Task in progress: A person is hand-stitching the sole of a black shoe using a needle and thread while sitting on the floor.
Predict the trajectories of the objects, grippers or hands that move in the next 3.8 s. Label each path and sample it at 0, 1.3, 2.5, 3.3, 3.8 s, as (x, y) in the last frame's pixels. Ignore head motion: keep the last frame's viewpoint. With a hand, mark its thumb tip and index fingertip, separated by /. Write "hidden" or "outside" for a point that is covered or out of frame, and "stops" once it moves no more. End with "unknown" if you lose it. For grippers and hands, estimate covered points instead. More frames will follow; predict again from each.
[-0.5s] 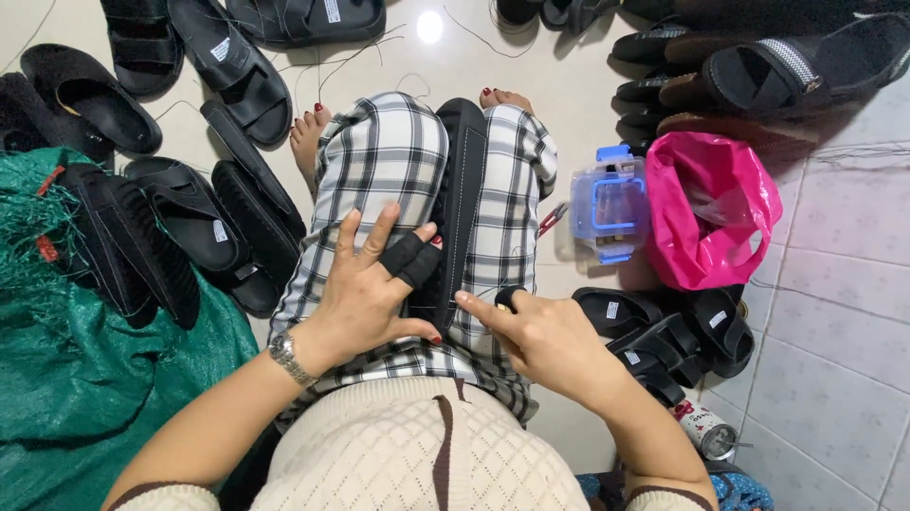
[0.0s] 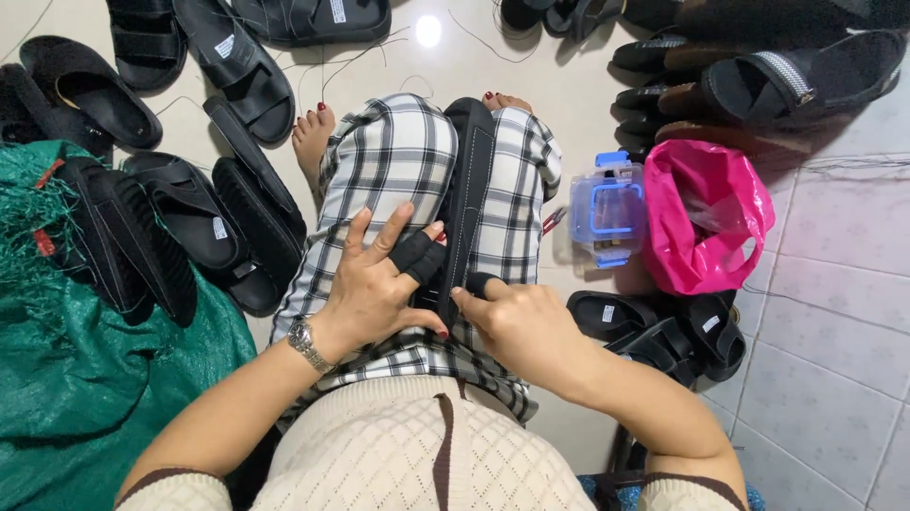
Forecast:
small stitching awl needle: hidden (513, 320) (683, 290) (524, 294) (562, 306)
thin sewing thread: hidden (457, 298) (420, 296) (463, 299) (423, 311)
left hand: (448, 331)/(447, 244) (443, 323)/(401, 254) (268, 253)/(246, 287) (423, 322)/(383, 343) (238, 250)/(192, 264)
right hand: (478, 308)/(458, 294) (489, 322)/(490, 289) (679, 250)/(679, 249) (492, 290)/(489, 294) (541, 299)/(522, 267)

